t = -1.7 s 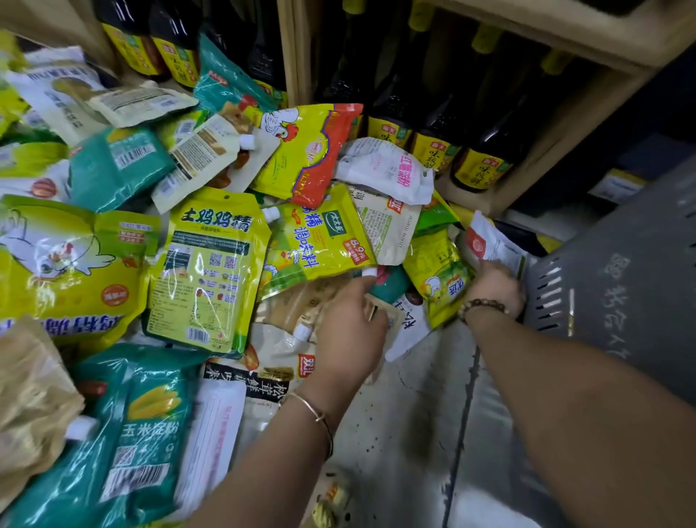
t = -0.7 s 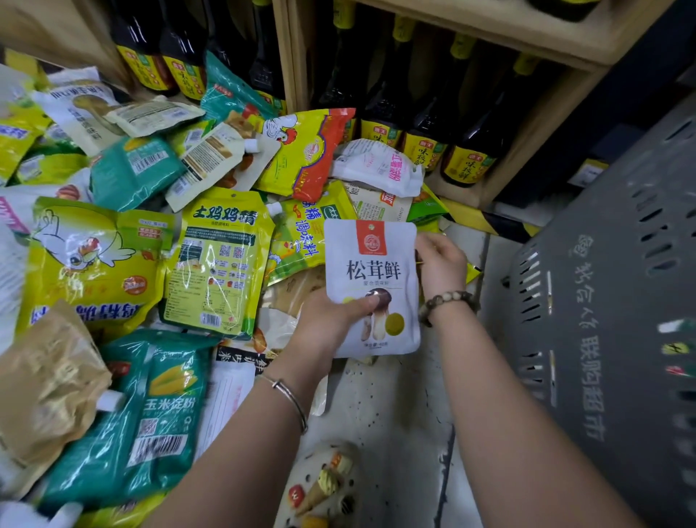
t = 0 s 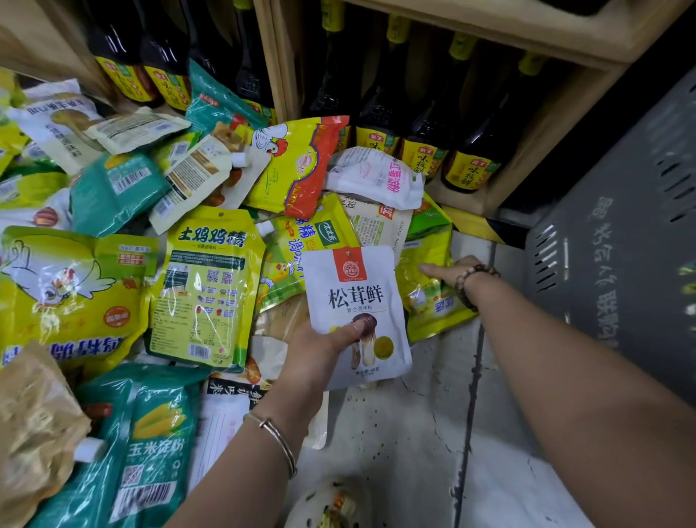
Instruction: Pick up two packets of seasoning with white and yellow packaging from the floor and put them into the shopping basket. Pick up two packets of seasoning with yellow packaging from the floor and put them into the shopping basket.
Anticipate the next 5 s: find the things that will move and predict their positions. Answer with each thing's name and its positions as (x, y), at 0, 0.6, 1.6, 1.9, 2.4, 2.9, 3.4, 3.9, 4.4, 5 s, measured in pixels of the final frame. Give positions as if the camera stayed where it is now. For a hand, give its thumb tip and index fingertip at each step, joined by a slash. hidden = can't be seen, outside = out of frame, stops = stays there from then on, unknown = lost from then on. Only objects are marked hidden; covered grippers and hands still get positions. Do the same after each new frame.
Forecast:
white matsutake seasoning packet with red tab: (356, 316) (342, 300) hidden hidden outside (648, 314) (640, 342) (629, 383) outside outside
yellow seasoning packet with green edge: (431, 285) (453, 310) hidden hidden outside outside outside (668, 441) outside outside
left hand: (370, 324)/(362, 312) (341, 310)/(339, 297) unknown
right hand: (417, 266)/(457, 264) (444, 282)/(459, 299) unknown

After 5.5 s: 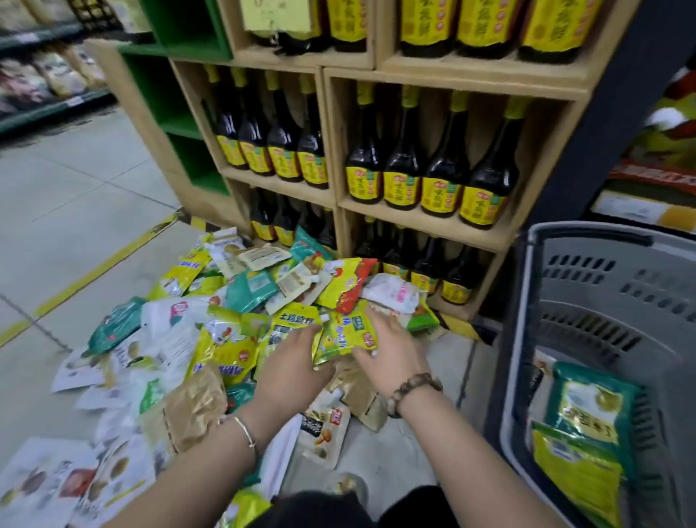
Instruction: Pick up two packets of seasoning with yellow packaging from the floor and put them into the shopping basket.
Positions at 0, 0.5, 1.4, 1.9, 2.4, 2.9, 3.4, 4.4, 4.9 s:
yellow spouted chicken essence pouch: (289, 330) (289, 330) (300, 393) (288, 392) (285, 391) (297, 368) (270, 340) outside (600, 373)
yellow seasoning packet with green edge: (346, 333) (346, 333) (346, 333) (346, 333) (334, 331) (362, 313) (352, 309) outside (687, 436)
left hand: (336, 358)/(320, 316) (298, 384)/(280, 364) (282, 390)/(284, 394) (280, 394)/(275, 392) (277, 391)/(261, 396) (283, 374)/(260, 377) (257, 343)/(236, 338) (646, 327)/(647, 308) (572, 362)/(564, 360)
right hand: (352, 341)/(364, 300) (298, 372)/(314, 366) (321, 384)/(318, 380) (326, 355)/(326, 322) (340, 340)/(326, 323) (375, 311)/(384, 304) (379, 291)/(384, 307) outside outside

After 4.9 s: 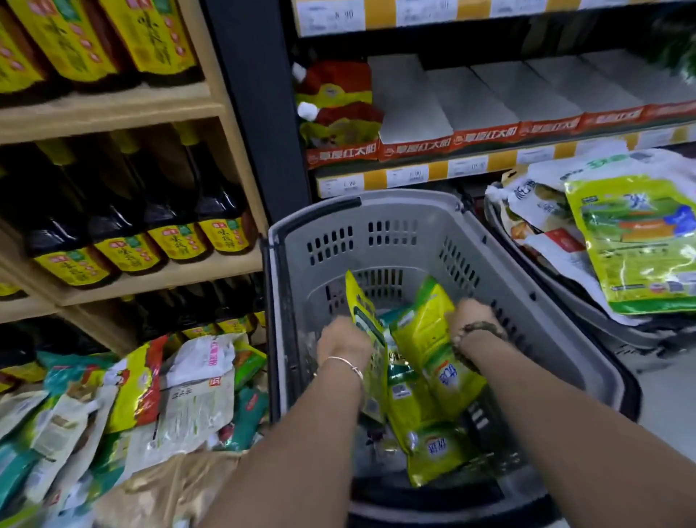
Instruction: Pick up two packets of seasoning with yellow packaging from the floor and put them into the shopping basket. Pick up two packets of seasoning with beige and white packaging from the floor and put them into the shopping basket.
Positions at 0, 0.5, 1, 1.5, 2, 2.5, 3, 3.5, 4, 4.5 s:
yellow spouted chicken essence pouch: (368, 340) (375, 394) (376, 421) (378, 430) (383, 443) (383, 443) hidden hidden hidden hidden
yellow seasoning packet with green edge: (437, 348) (431, 389) (433, 406) (432, 413) (425, 409) stops
beige spouted matsutake seasoning pouch: (190, 416) (190, 416) (190, 416) (190, 416) (190, 416) (190, 416) (190, 416) (190, 416) (190, 416) (129, 399)
left hand: (354, 338)/(353, 337) (367, 394)/(356, 392) (369, 418)/(355, 380) (371, 421)/(359, 390) (377, 358)/(356, 319) (315, 290)/(291, 248) (56, 474)/outside (120, 460)/(85, 431) (184, 438)/(156, 413) (155, 441)/(130, 418)
right hand: (454, 314)/(458, 319) (452, 371)/(457, 370) (423, 432)/(414, 385) (425, 450)/(415, 393) (415, 371)/(411, 326) (352, 323)/(349, 283) (151, 412)/(146, 368) (195, 417)/(209, 402) (206, 403)/(217, 410) (128, 384)/(133, 393)

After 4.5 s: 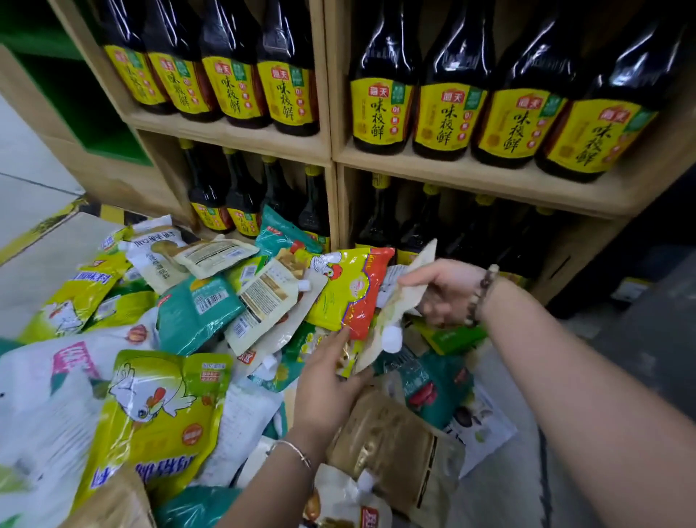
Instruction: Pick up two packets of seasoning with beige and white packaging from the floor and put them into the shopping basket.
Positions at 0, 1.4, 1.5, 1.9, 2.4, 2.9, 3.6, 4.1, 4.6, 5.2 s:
beige spouted matsutake seasoning pouch: (396, 307) (326, 324) (325, 323) (310, 313) (345, 257) (407, 188) hidden outside outside (682, 395)
white and pink starch bag: (391, 283) (420, 292) (421, 290) (403, 282) (459, 170) (615, 65) outside outside outside outside
left hand: (371, 365)/(350, 322) (318, 348)/(319, 341) (317, 346)/(317, 339) (304, 338)/(302, 330) (324, 267)/(320, 273) (365, 200)/(363, 209) outside outside (636, 371)/(611, 352) outside/(667, 380)
right hand: (393, 287)/(402, 301) (423, 312)/(403, 276) (429, 305)/(405, 275) (449, 276)/(434, 259) (497, 172)/(495, 191) outside unknown

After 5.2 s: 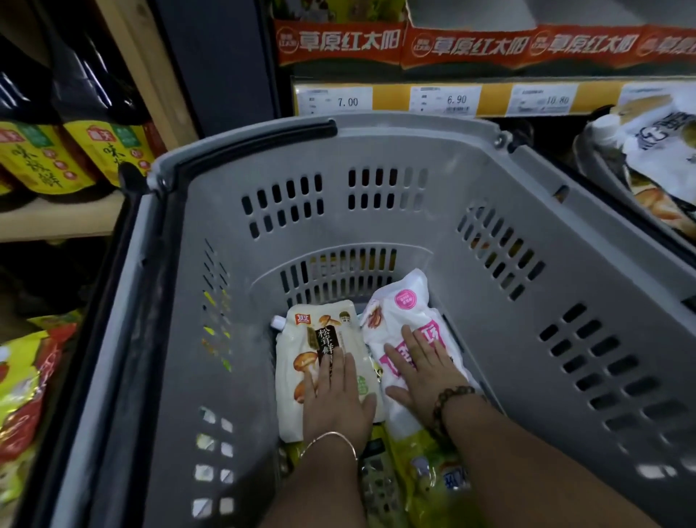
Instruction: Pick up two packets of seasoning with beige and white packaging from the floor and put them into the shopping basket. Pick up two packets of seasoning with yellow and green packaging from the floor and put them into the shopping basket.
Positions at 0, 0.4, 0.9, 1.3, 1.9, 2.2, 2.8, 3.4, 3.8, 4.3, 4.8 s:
white and pink starch bag: (413, 351) (403, 343) (408, 336) stops
yellow and red chicken seasoning bag: (27, 392) (27, 392) (27, 392) (27, 392) (27, 392) (27, 392) (29, 383) outside outside outside outside
left hand: (368, 385)/(344, 344) (367, 396)/(345, 349) (337, 223)/(331, 193) outside outside outside outside outside outside outside outside
right hand: (384, 381)/(386, 336) (386, 384)/(378, 338) (355, 250)/(360, 207) (85, 200)/(83, 108) outside outside/(31, 369) (24, 356)/(73, 355) outside outside (51, 346)/(71, 334) (179, 379)/(196, 333)

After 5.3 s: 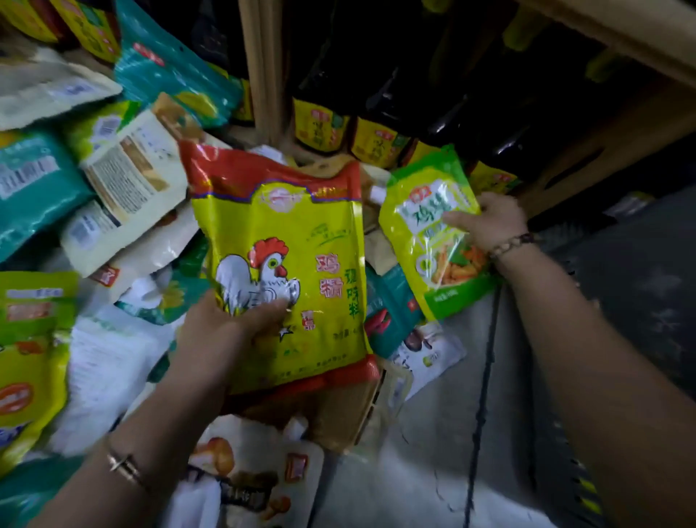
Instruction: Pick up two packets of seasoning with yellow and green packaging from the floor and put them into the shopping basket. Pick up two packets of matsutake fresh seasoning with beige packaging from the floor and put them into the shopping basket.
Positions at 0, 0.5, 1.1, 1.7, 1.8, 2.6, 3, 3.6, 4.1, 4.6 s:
yellow and red chicken seasoning bag: (285, 272) hidden hidden (668, 473) (640, 469) (636, 442) outside outside hidden hidden
green and yellow spouted chicken essence pouch: (437, 234) (653, 387) hidden outside outside outside outside outside hidden hidden
right hand: (440, 218)/(452, 216) outside/(694, 354) unknown

